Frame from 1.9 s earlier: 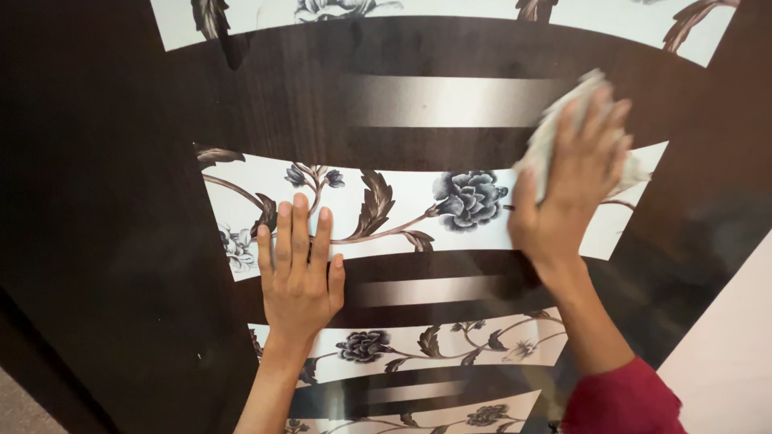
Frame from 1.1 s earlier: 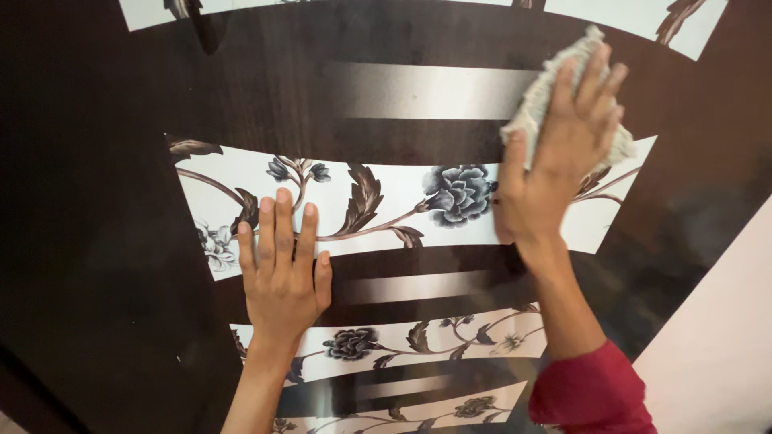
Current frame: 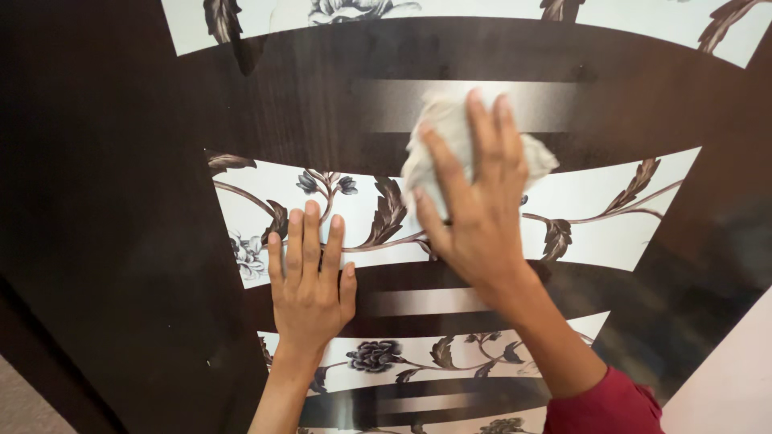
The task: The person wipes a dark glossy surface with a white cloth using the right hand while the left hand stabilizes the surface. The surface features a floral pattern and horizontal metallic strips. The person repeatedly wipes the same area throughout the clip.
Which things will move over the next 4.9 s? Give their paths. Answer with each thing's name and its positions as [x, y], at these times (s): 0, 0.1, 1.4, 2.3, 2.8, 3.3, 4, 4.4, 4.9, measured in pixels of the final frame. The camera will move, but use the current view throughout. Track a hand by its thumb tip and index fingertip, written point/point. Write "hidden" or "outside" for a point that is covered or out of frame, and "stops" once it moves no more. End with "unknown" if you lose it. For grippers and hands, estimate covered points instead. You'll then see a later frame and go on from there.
white cloth: [470, 154] [465, 164] [477, 167] [571, 205] [594, 230] [480, 306] [486, 273] [447, 251] [519, 122]
right hand: [424, 186]/[433, 125] [420, 190]/[427, 130] [425, 189]/[437, 134] [517, 219]/[565, 170] [534, 239]/[581, 195] [445, 325]/[443, 282] [447, 292]/[449, 245] [409, 275]/[409, 221] [458, 158]/[489, 87]

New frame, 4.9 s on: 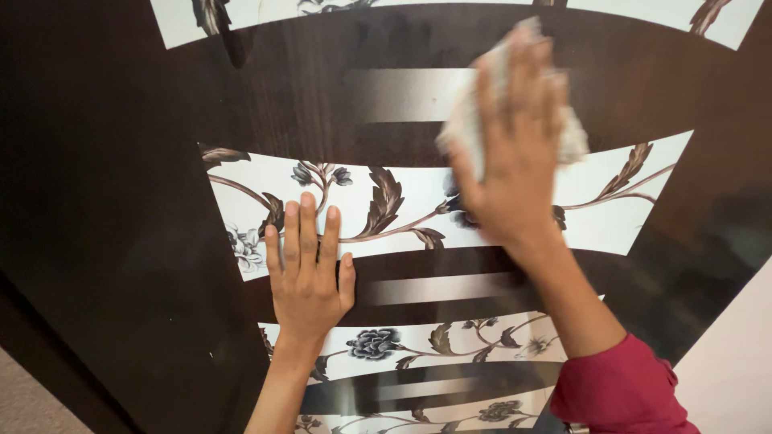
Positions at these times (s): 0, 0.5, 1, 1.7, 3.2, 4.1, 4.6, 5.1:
white cloth: [511, 108] [588, 143] [483, 287] [503, 250] [452, 160] [483, 227] [457, 290] [512, 236]
right hand: [452, 146]/[481, 73] [522, 163]/[566, 102] [452, 306]/[442, 267] [463, 276]/[459, 234] [407, 199]/[406, 128] [443, 253]/[445, 197] [428, 311]/[419, 267] [470, 260]/[482, 212]

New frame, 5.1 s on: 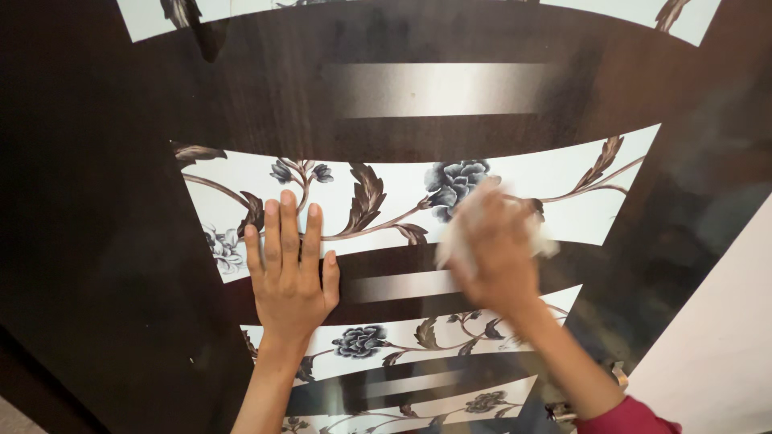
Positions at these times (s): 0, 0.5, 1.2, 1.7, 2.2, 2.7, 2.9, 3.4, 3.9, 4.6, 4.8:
white cloth: [492, 229] [544, 175] [502, 142] [516, 85] [489, 105] [415, 221] [500, 76] [425, 160] [444, 273] [443, 294] [487, 257]
right hand: [453, 254]/[463, 206] [483, 204]/[516, 150] [442, 186]/[467, 123] [449, 126]/[475, 46] [431, 149]/[439, 74] [388, 256]/[361, 206] [430, 114]/[448, 34] [392, 203]/[373, 137] [414, 291]/[401, 246] [415, 309]/[410, 269] [446, 277]/[451, 233]

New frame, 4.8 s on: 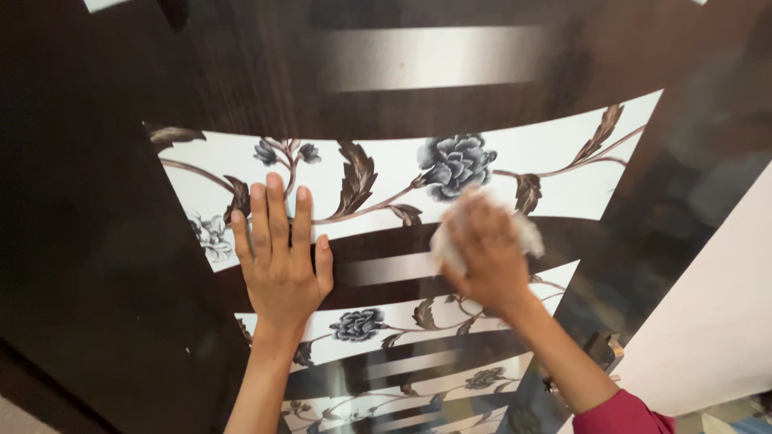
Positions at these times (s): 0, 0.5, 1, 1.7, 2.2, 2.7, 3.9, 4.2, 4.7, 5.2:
white cloth: [482, 236] [436, 278] [422, 252] [439, 209] [434, 171] [417, 138] [474, 150] [478, 211] [428, 259] [447, 225]
right hand: [442, 258]/[446, 213] [410, 294]/[395, 258] [395, 273]/[386, 225] [401, 237]/[396, 182] [391, 201]/[394, 137] [373, 177]/[379, 91] [427, 178]/[443, 115] [437, 230]/[445, 177] [397, 277]/[385, 235] [410, 245]/[413, 194]

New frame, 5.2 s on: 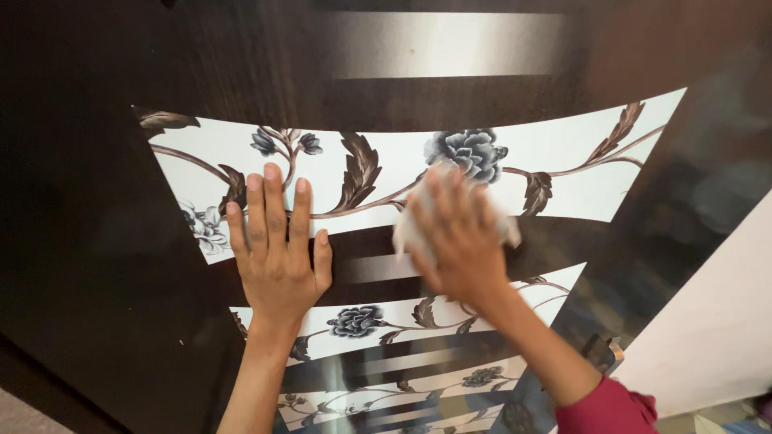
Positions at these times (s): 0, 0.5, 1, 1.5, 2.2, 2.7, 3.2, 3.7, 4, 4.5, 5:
white cloth: [451, 222] [531, 169] [521, 181] [454, 232] [463, 186] [433, 204] [371, 178] [526, 135] [440, 237] [409, 243] [537, 171]
right hand: [412, 241]/[417, 188] [473, 195]/[504, 139] [466, 210]/[481, 154] [417, 255]/[408, 208] [417, 218]/[418, 158] [391, 233]/[383, 177] [339, 218]/[330, 152] [473, 158]/[516, 103] [407, 255]/[412, 210] [378, 264]/[383, 213] [480, 187]/[525, 134]

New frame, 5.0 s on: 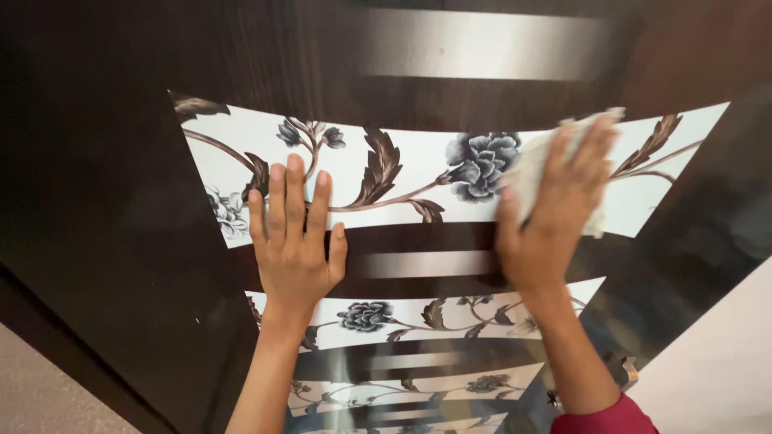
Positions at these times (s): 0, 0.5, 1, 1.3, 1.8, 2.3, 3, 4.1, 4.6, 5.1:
white cloth: [562, 178] [511, 175] [428, 175] [511, 164] [540, 200] [466, 267] [491, 191] [420, 272] [537, 233] [572, 234]
right hand: [501, 191]/[552, 140] [456, 200]/[482, 145] [390, 199]/[392, 143] [462, 190]/[489, 135] [482, 220]/[507, 172] [435, 283]/[431, 246] [438, 220]/[453, 164] [400, 288]/[382, 251] [496, 238]/[530, 200] [515, 244]/[557, 208]

